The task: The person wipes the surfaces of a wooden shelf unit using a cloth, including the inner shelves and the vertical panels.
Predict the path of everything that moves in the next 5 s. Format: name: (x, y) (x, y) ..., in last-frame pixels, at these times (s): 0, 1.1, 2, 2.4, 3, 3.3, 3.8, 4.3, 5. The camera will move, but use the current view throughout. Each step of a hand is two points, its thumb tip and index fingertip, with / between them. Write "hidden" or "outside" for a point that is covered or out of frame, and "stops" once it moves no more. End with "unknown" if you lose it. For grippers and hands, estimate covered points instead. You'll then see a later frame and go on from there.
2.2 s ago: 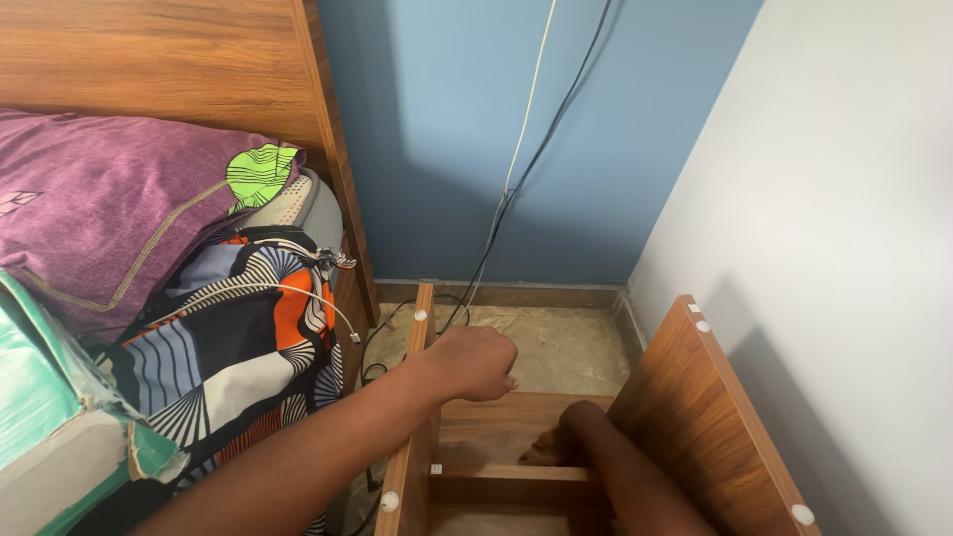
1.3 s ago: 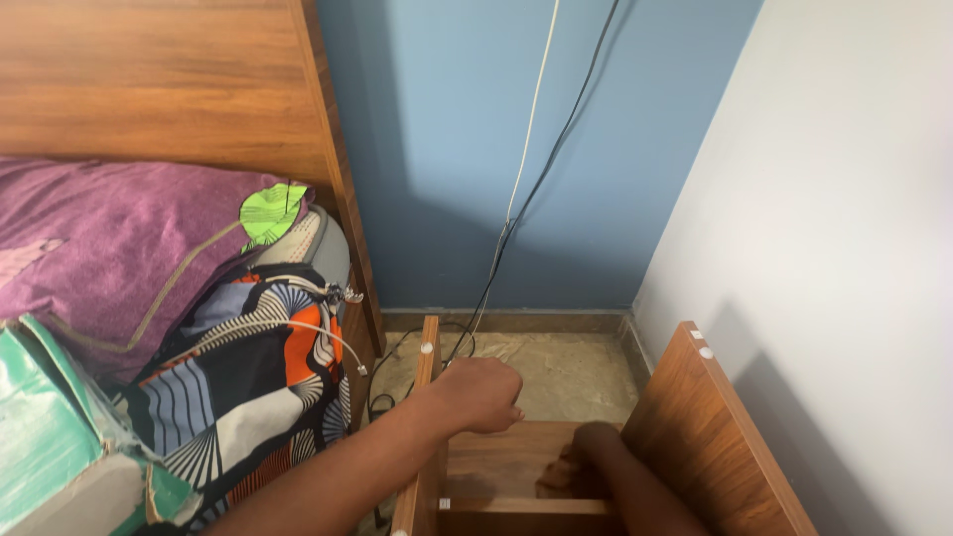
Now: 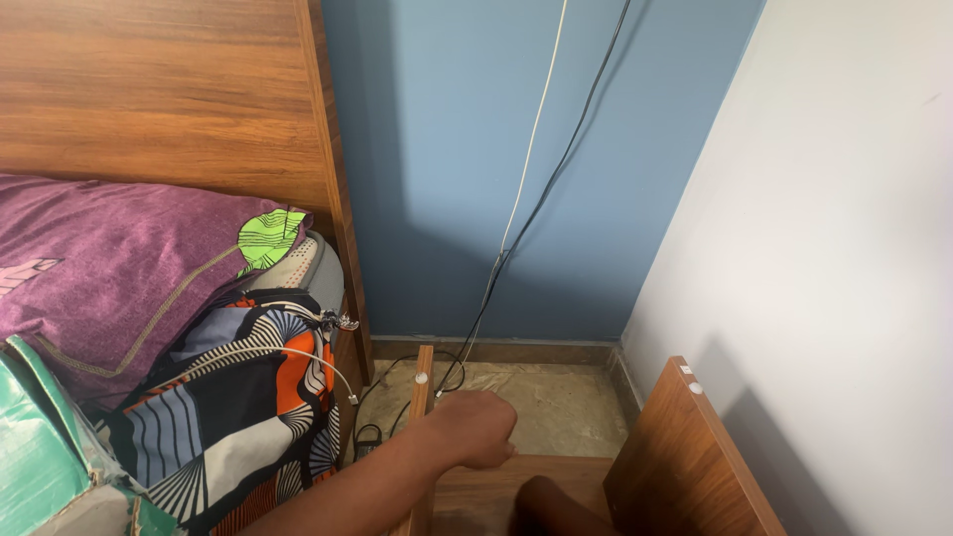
brown cloth: hidden hidden (510, 513) (462, 503) (511, 493) (513, 475) (484, 473) (537, 473) (494, 486)
left hand: (508, 455)/(484, 446) (511, 459)/(490, 450) (512, 452)/(486, 443) (514, 453)/(497, 439) (569, 402)/(579, 377) (551, 392)/(557, 370) (522, 393)/(500, 390) (548, 391)/(542, 382) (516, 391)/(500, 373)

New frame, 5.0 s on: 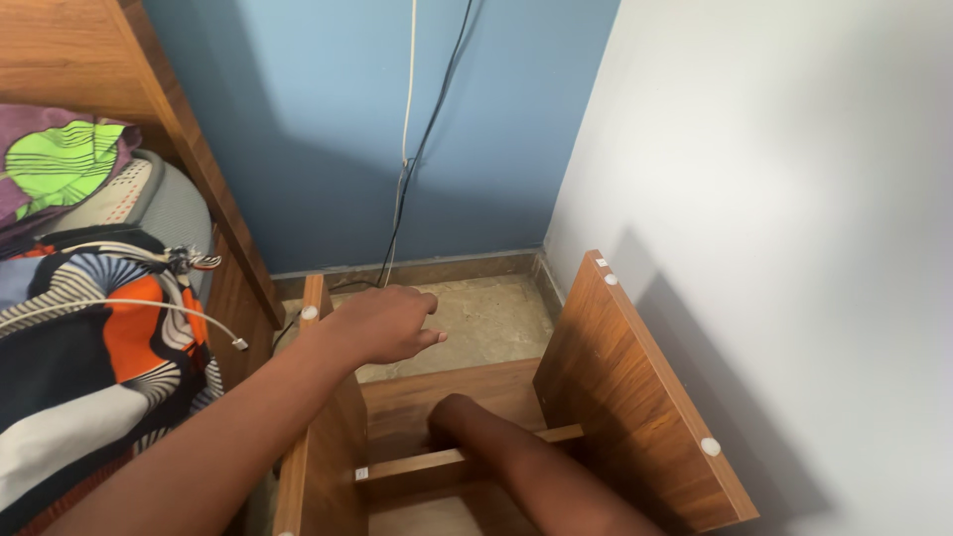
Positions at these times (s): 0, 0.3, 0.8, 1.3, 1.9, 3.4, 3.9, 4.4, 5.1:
brown cloth: (438, 436) (445, 408) (454, 420) (453, 417) (467, 421) (451, 429) (429, 400) (483, 429) hidden
left hand: (439, 338)/(421, 321) (440, 335)/(420, 305) (437, 338)/(416, 310) (432, 340)/(411, 315) (435, 342)/(411, 323) (435, 353)/(412, 338) stops
right hand: (431, 447)/(429, 435) (449, 390)/(449, 377) (467, 438)/(452, 403) (461, 443)/(446, 371) (482, 444)/(482, 389) (438, 446)/(459, 440) (422, 402)/(435, 394) (479, 441)/(497, 436) unknown

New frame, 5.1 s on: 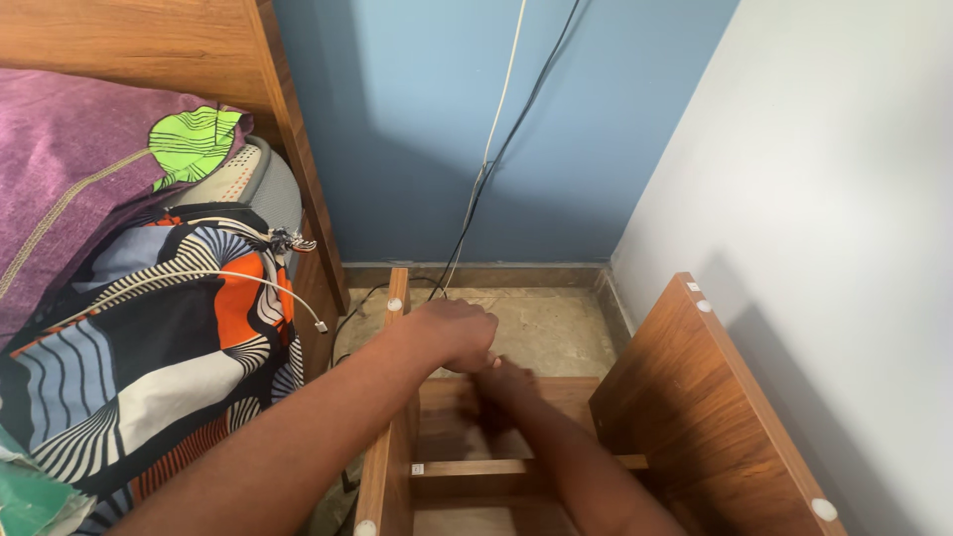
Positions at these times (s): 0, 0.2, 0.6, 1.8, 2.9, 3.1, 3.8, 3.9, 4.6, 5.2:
brown cloth: hidden hidden hidden (502, 439) (529, 428) (512, 425) (483, 428) (454, 422) (509, 426) (461, 416)
left hand: (494, 365)/(472, 347) (495, 366)/(468, 350) (495, 366)/(471, 348) (494, 368)/(470, 347) (494, 357)/(481, 326) (494, 358)/(472, 327) (505, 357)/(500, 303) (516, 356)/(511, 299) (512, 366)/(489, 326) (513, 363)/(490, 327)

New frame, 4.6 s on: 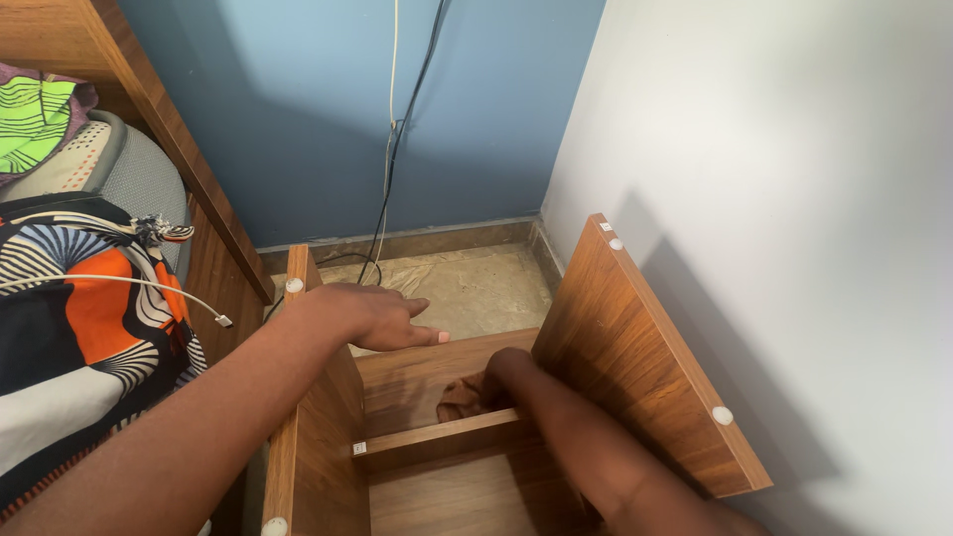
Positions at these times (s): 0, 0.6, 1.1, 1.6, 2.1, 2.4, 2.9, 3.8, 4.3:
brown cloth: (468, 398) (415, 396) (466, 401) (431, 385) (464, 394) (478, 402) (399, 422) (447, 418) (459, 377)
left hand: (443, 339)/(422, 301) (444, 336)/(423, 301) (445, 340)/(422, 303) (448, 336)/(423, 309) (449, 344)/(424, 311) (454, 347)/(427, 312) (455, 349)/(425, 324) stops
right hand: (483, 401)/(492, 382) (418, 409)/(415, 367) (478, 424)/(486, 385) (417, 404)/(426, 361) (460, 409)/(485, 367) (470, 414)/(496, 370) (377, 451)/(379, 406) (438, 425)/(444, 392) (480, 378)/(489, 352)

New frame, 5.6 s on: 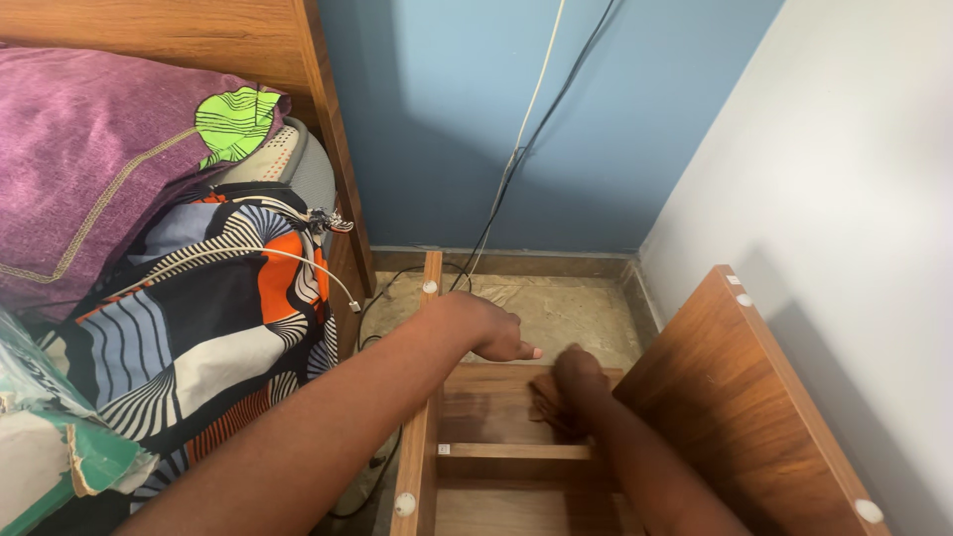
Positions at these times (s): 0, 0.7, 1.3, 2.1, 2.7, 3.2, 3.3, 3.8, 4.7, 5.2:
brown cloth: (554, 402) (461, 419) (578, 406) (494, 392) (546, 424) (469, 403) (492, 393) (558, 405) (480, 399) (572, 399)
right hand: (564, 390)/(566, 376) (461, 401)/(464, 390) (560, 420)/(564, 410) (471, 379)/(478, 369) (531, 435)/(538, 428) (437, 392)/(444, 386) (471, 383)/(480, 376) (550, 423)/(560, 420) (462, 393)/(473, 390) (560, 405)/(576, 403)

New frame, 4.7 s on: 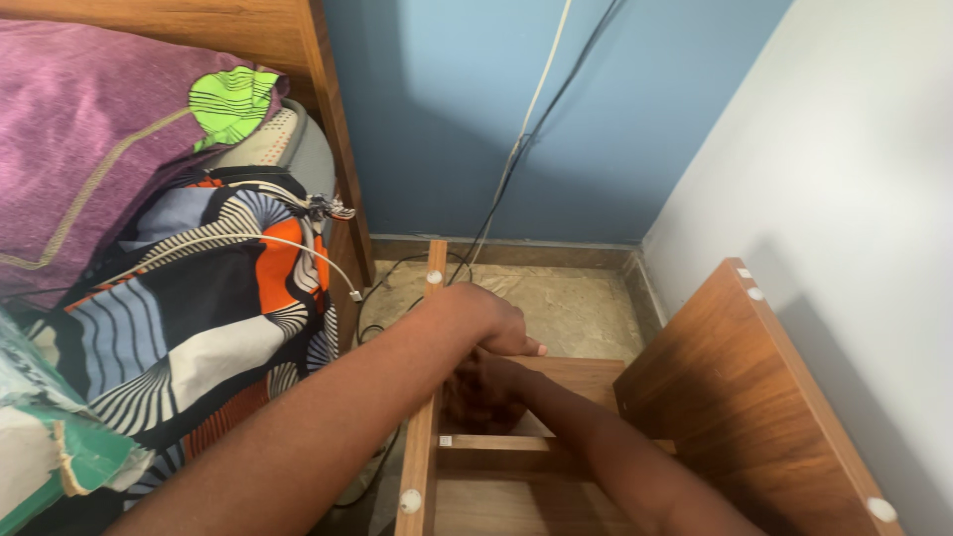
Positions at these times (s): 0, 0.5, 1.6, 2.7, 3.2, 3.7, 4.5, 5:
brown cloth: (476, 399) (570, 400) (474, 390) (497, 400) (543, 391) (519, 415) (559, 391) (481, 408)
left hand: (541, 354)/(504, 340) (540, 354)/(504, 336) (524, 349)/(494, 324) (520, 352)/(487, 323) (520, 351)/(485, 324) (522, 353)/(490, 324) (522, 349)/(485, 328) (523, 346)/(490, 321)
right hand: (459, 392)/(470, 389) (558, 406)/(574, 405) (458, 345)/(456, 362) (500, 403)/(495, 369) (536, 393)/(537, 366) (504, 432)/(512, 423) (544, 391)/(535, 363) (476, 420)/(487, 417)

